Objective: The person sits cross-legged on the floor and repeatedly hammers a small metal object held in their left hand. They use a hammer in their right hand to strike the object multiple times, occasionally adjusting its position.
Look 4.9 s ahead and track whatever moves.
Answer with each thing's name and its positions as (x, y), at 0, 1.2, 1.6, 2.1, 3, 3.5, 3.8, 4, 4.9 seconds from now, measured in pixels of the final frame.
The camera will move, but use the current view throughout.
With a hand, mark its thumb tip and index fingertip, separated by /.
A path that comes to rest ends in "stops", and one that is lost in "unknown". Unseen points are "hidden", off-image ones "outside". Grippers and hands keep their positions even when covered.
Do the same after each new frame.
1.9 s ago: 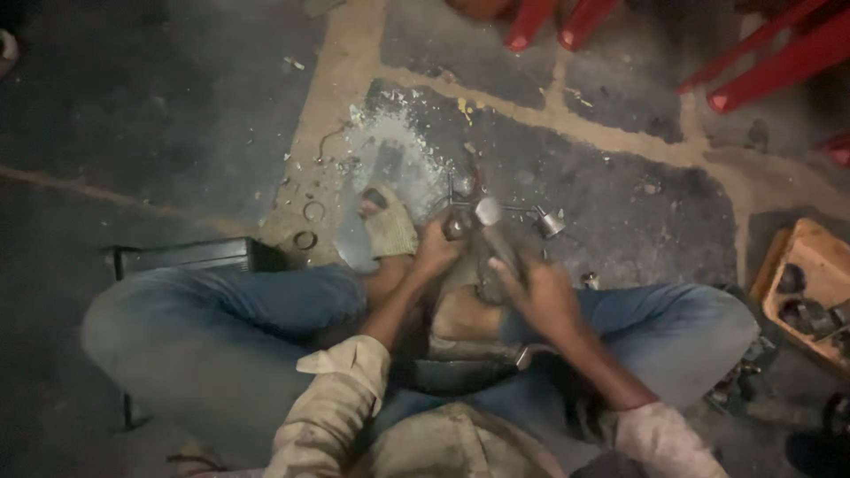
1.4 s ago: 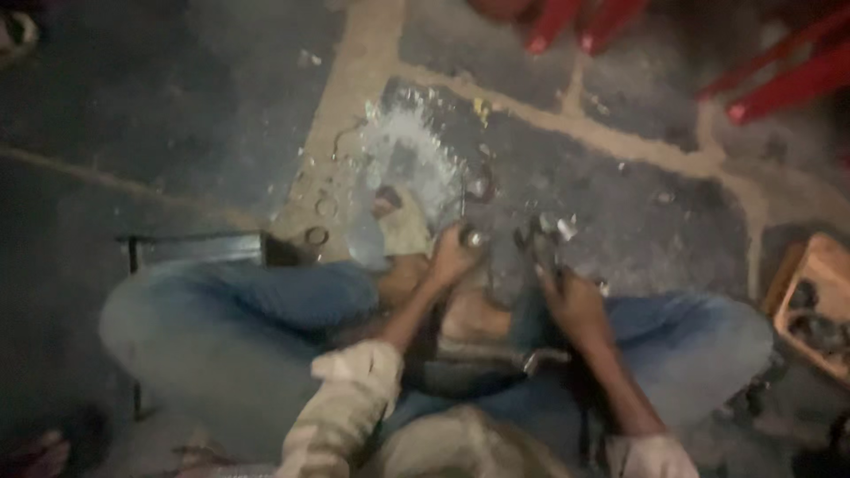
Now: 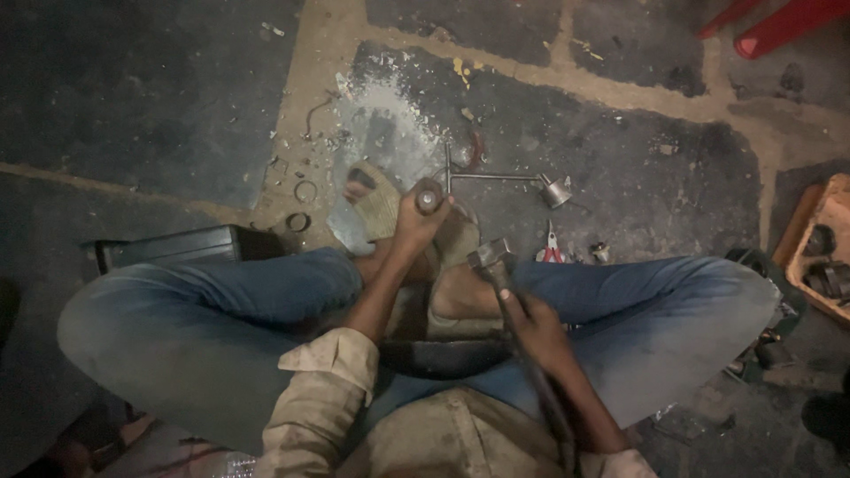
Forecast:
steel-headed hammer: (502, 281) (668, 236) (545, 252) (536, 245) (514, 257) (507, 260) (503, 261) (500, 262) (526, 199)
cylindrical metal shaft: (428, 199) (470, 216) (447, 209) (435, 196) (432, 197) (432, 197) (431, 198) (431, 200) (460, 210)
left hand: (451, 198)/(440, 198) (478, 219)/(474, 206) (468, 205)/(461, 193) (457, 197)/(447, 197) (455, 196)/(447, 194) (453, 194)/(444, 194) (454, 196)/(444, 196) (454, 196)/(444, 196) (472, 215)/(465, 196)
right hand: (507, 296)/(506, 309) (610, 242)/(628, 228) (546, 262)/(552, 251) (532, 268)/(542, 248) (517, 282)/(530, 258) (509, 284)/(519, 262) (505, 285)/(518, 269) (503, 285)/(516, 269) (548, 236)/(562, 222)

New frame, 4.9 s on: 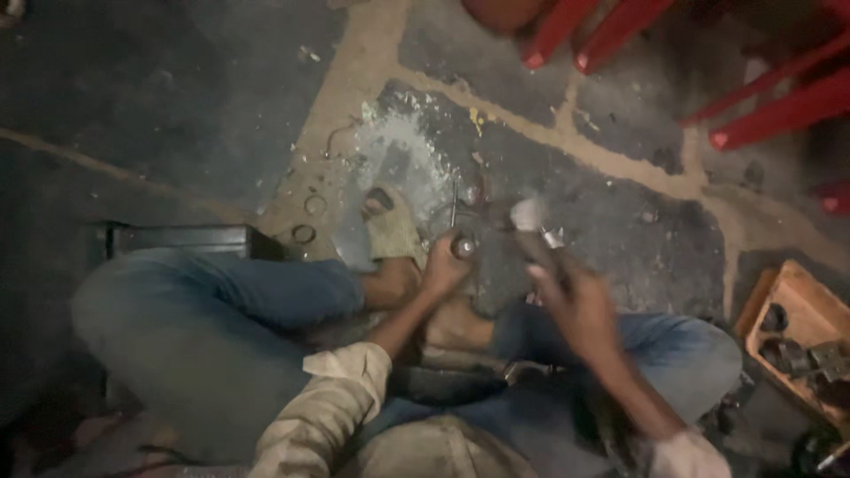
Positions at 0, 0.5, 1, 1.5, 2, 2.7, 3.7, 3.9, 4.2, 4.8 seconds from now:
steel-headed hammer: (533, 244) (529, 257) (499, 290) (499, 292) (749, 335) (616, 289) (529, 273) (510, 273) (505, 288) (504, 290)
cylindrical metal shaft: (464, 247) (467, 247) (436, 224) (436, 233) (448, 238) (448, 241) (461, 250) (450, 250) (440, 242) (439, 243)
left hand: (475, 253)/(470, 235) (475, 248)/(468, 226) (463, 225)/(445, 227) (461, 235)/(449, 241) (464, 245)/(455, 238) (466, 250)/(462, 246) (474, 261)/(469, 250) (466, 260)/(462, 245) (457, 249)/(452, 243) (459, 249)/(453, 247)
right hand: (550, 280)/(563, 270) (529, 283)/(535, 278) (510, 315)/(511, 327) (508, 317)/(513, 331) (725, 318)/(694, 305) (621, 327)/(609, 304) (535, 302)/(537, 300) (525, 305)/(525, 301) (521, 316)/(518, 330) (520, 315)/(515, 328)

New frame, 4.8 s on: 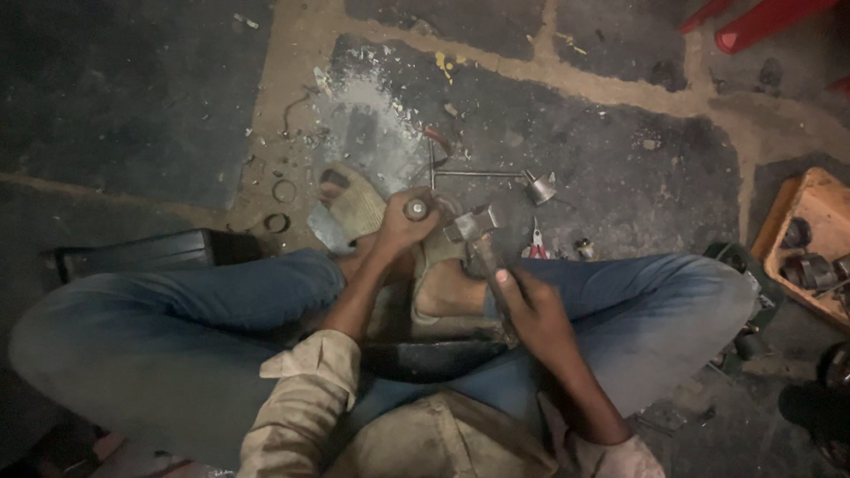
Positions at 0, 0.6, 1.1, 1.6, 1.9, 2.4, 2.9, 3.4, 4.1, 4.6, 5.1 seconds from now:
steel-headed hammer: (485, 251) (484, 254) (486, 255) (494, 239) (499, 213) (574, 182) (526, 200) (496, 233) (491, 225) (491, 228) (480, 243)
cylindrical metal shaft: (416, 208) (412, 201) (424, 196) (432, 201) (437, 196) (441, 193) (439, 189) (428, 194) (435, 198) (442, 197) (421, 184)
left hand: (438, 211)/(432, 210) (437, 201)/(429, 202) (445, 202)/(446, 191) (452, 205)/(442, 205) (455, 201)/(448, 198) (463, 198)/(460, 185) (455, 194)/(445, 192) (448, 197)/(439, 200) (450, 206)/(450, 198) (461, 204)/(457, 196) (444, 188)/(436, 193)
right hand: (503, 276)/(503, 288) (502, 279)/(498, 285) (504, 280)/(503, 290) (509, 267)/(511, 276) (498, 250)/(514, 245) (563, 229)/(579, 245) (520, 238)/(528, 241) (502, 265)/(506, 276) (496, 260)/(506, 251) (496, 249)/(516, 243) (491, 271)/(497, 276)

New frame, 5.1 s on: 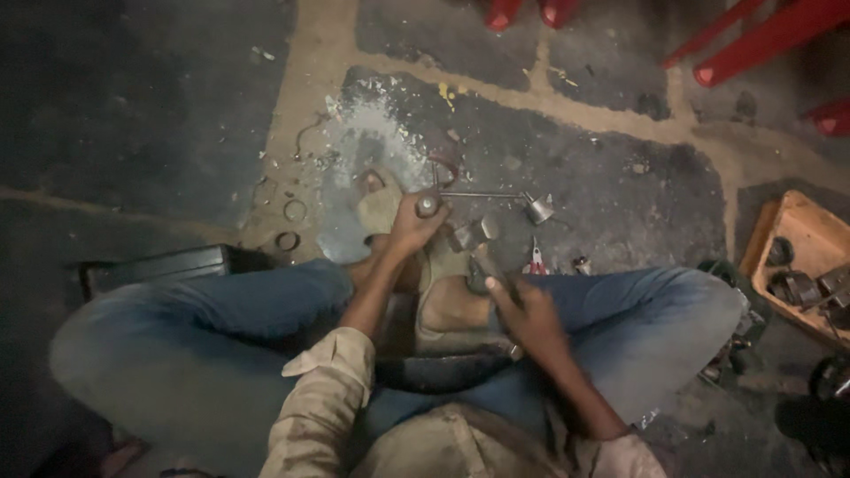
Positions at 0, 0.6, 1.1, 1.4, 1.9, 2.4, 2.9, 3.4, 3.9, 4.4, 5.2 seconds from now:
steel-headed hammer: (485, 259) (498, 233) (509, 240) (511, 240) (493, 257) (489, 259) (778, 295) (515, 234) (779, 305) (577, 202) (501, 252)
cylindrical metal shaft: (426, 204) (445, 211) (455, 218) (424, 205) (433, 213) (437, 217) (448, 219) (446, 216) (452, 219) (443, 218) (426, 214)
left hand: (448, 207)/(440, 212) (461, 220)/(459, 207) (467, 225)/(467, 200) (446, 205)/(438, 207) (451, 214)/(444, 217) (455, 221)/(448, 223) (468, 224)/(460, 221) (463, 223)/(455, 221) (468, 225)/(461, 222) (462, 219)/(456, 220) (443, 218)/(439, 212)
right hand: (497, 286)/(501, 291) (514, 260)/(527, 257) (513, 269)/(528, 264) (518, 266)/(517, 268) (499, 283)/(506, 299) (499, 283)/(505, 294) (610, 257)/(629, 253) (523, 266)/(522, 280) (578, 268)/(602, 260) (575, 251)/(577, 245) (510, 286)/(509, 287)

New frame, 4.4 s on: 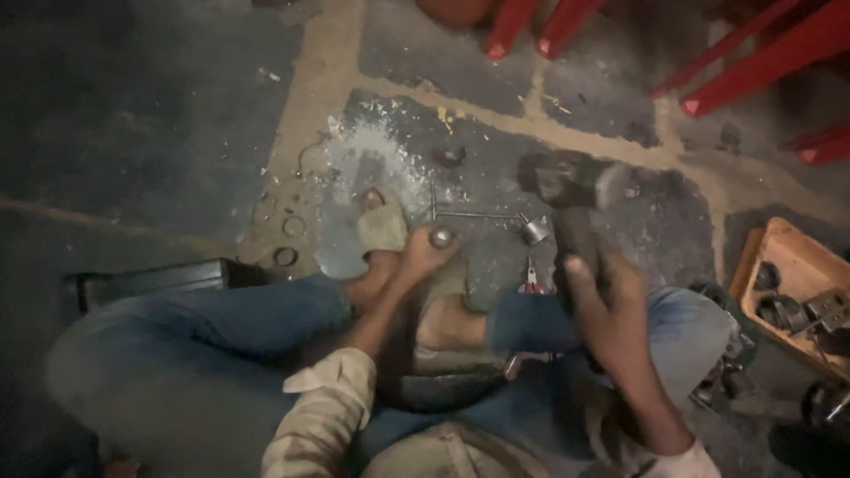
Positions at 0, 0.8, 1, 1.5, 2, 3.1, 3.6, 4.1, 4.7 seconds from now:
steel-headed hammer: (574, 223) (500, 271) (494, 271) (491, 269) (486, 271) (492, 263) (474, 237) (487, 260) (666, 246)
cylindrical metal shaft: (441, 236) (425, 232) (419, 226) (424, 229) (422, 231) (432, 234) (441, 222) (431, 219) (445, 223)
left hand: (461, 238)/(454, 239) (442, 236)/(438, 231) (442, 226)/(434, 231) (442, 233)/(439, 227) (435, 235)/(438, 229) (447, 244)/(448, 225) (460, 228)/(457, 220) (451, 223)/(447, 221) (461, 228)/(456, 220)
right hand: (572, 271)/(574, 266) (508, 305)/(508, 305) (509, 307)/(505, 309) (503, 305)/(499, 296) (499, 306)/(494, 299) (502, 298)/(508, 286) (494, 269)/(507, 260) (491, 290)/(503, 302) (611, 269)/(623, 266)

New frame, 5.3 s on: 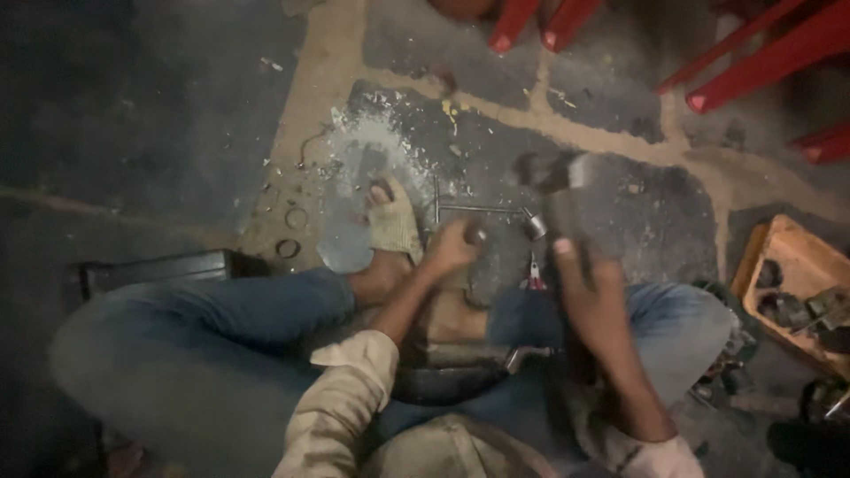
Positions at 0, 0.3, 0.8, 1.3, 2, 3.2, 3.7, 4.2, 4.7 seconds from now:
steel-headed hammer: (562, 210) (546, 247) (522, 256) (506, 255) (500, 255) (530, 242) (502, 281) (500, 279) (492, 276)
cylindrical metal shaft: (474, 235) (419, 202) (430, 213) (431, 215) (452, 228) (451, 219) (431, 216) (430, 220) (444, 231)
left hand: (482, 242)/(476, 217) (441, 205)/(434, 212) (451, 216)/(444, 218) (451, 219)/(445, 217) (470, 231)/(462, 213) (467, 227)/(458, 208) (452, 216)/(445, 214) (451, 219)/(440, 226) (460, 240)/(458, 236)
right hand: (562, 254)/(557, 265) (559, 275)/(543, 286) (534, 288)/(526, 300) (516, 291)/(515, 289) (504, 285)/(515, 292) (524, 271)/(531, 279) (512, 309)/(519, 331) (508, 307)/(509, 324) (498, 304)/(505, 323)

